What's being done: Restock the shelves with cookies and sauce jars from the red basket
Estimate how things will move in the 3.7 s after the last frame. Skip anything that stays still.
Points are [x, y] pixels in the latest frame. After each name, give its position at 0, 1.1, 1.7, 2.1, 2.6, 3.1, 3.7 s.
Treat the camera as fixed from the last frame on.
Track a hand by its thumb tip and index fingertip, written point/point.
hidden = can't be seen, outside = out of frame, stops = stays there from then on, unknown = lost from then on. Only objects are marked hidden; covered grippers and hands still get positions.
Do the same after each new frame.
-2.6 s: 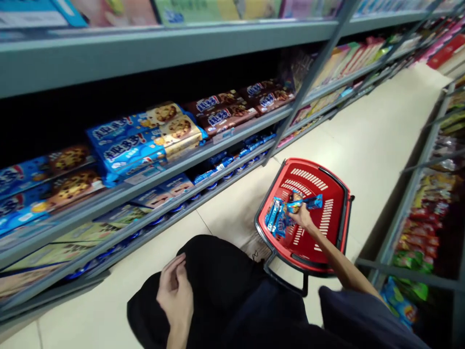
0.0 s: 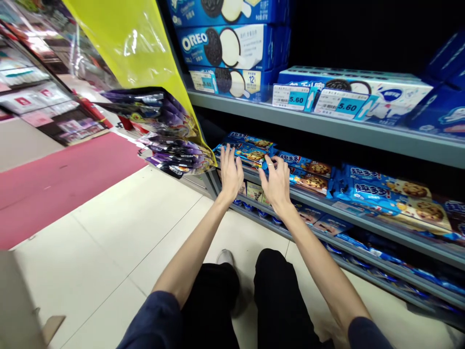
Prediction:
blue Chips Ahoy cookie pack: hidden outside outside outside [356, 233] [396, 252] [389, 245]
left hand: [240, 158]/[236, 148] [327, 285]/[332, 284] [336, 282]/[339, 279] [415, 305]/[395, 281] [323, 216]/[309, 205] [360, 244]/[342, 212] [344, 233]/[328, 201]

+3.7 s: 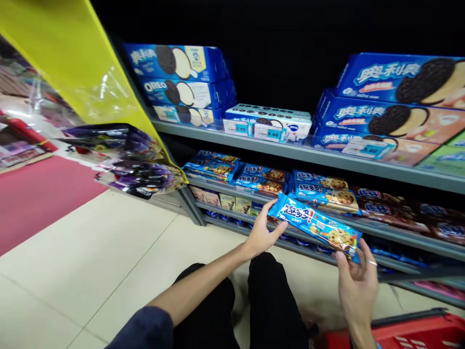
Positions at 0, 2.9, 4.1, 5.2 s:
blue Chips Ahoy cookie pack: [316, 225] hidden [232, 184] hidden
blue Chips Ahoy cookie pack: hidden outside [317, 262] [216, 162]
left hand: [286, 222]/[277, 200] [282, 255]/[282, 252] [274, 237]/[266, 215] [193, 160]/[189, 157]
right hand: [337, 250]/[361, 237] outside [351, 288]/[337, 249] [231, 177]/[236, 167]

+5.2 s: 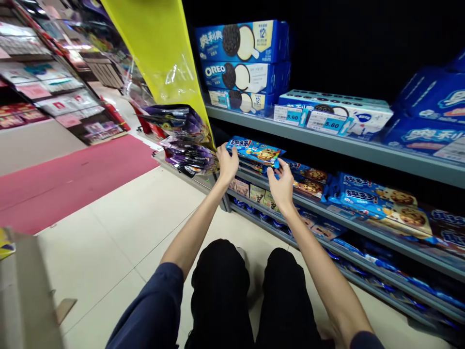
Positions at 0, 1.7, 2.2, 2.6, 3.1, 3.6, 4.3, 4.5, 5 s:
blue Chips Ahoy cookie pack: [255, 151] hidden hidden [245, 150] [245, 150] [245, 150] [245, 150] hidden hidden
blue Chips Ahoy cookie pack: outside outside outside [358, 328] [315, 265] [275, 218] [259, 176] [265, 157] [253, 146]
left hand: [234, 146]/[230, 143] [287, 242]/[283, 241] [287, 239]/[279, 239] [354, 322]/[358, 323] [276, 253]/[272, 233] [234, 221]/[231, 203] [228, 173]/[223, 163] [234, 153]/[234, 146] [235, 130]/[236, 131]

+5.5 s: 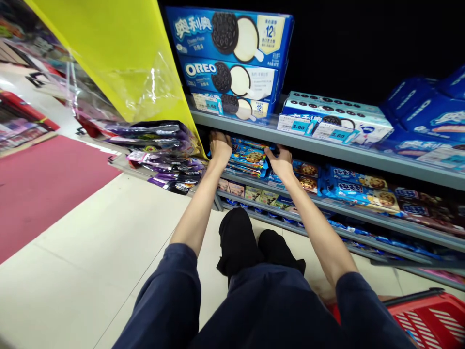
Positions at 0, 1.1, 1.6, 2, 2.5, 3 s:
blue Chips Ahoy cookie pack: [248, 152] hidden hidden [235, 150] stops
blue and brown Chips Ahoy cookie pack: hidden hidden hidden outside [325, 237] [320, 204]
left hand: [225, 134]/[223, 129] [293, 276]/[295, 273] [290, 279]/[289, 274] [363, 310]/[357, 293] [305, 238]/[295, 226] [292, 208]/[282, 186]

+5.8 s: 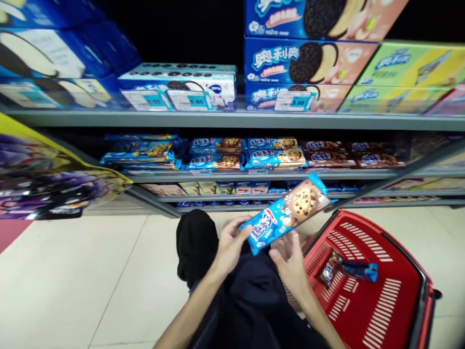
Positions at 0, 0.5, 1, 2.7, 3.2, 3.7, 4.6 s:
blue and brown Chips Ahoy cookie pack: [285, 213] [237, 191] [217, 164] [213, 159] stops
blue and brown Chips Ahoy cookie pack: [359, 270] [359, 270] [359, 270] [359, 270] [346, 260] [334, 251] [232, 226]
left hand: [253, 226]/[251, 219] [189, 190]/[185, 186] [184, 175]/[183, 164] [227, 260]/[232, 256] [229, 263]/[230, 259] [234, 258]/[238, 255] [199, 227]/[191, 211]
right hand: [275, 242]/[288, 220] [275, 202]/[285, 178] [249, 178]/[247, 164] unknown

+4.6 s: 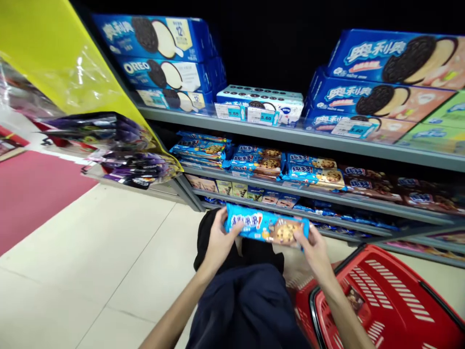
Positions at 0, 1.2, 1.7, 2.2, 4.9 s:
blue and brown Chips Ahoy cookie pack: [267, 228] [262, 154] stops
left hand: [242, 220]/[232, 205] [236, 159]/[233, 143] [236, 160]/[237, 156] [237, 167]/[238, 161] [337, 260]/[340, 263]
right hand: [295, 229]/[294, 222] [288, 166]/[290, 153] [280, 166]/[281, 156] [284, 172]/[281, 168] unknown

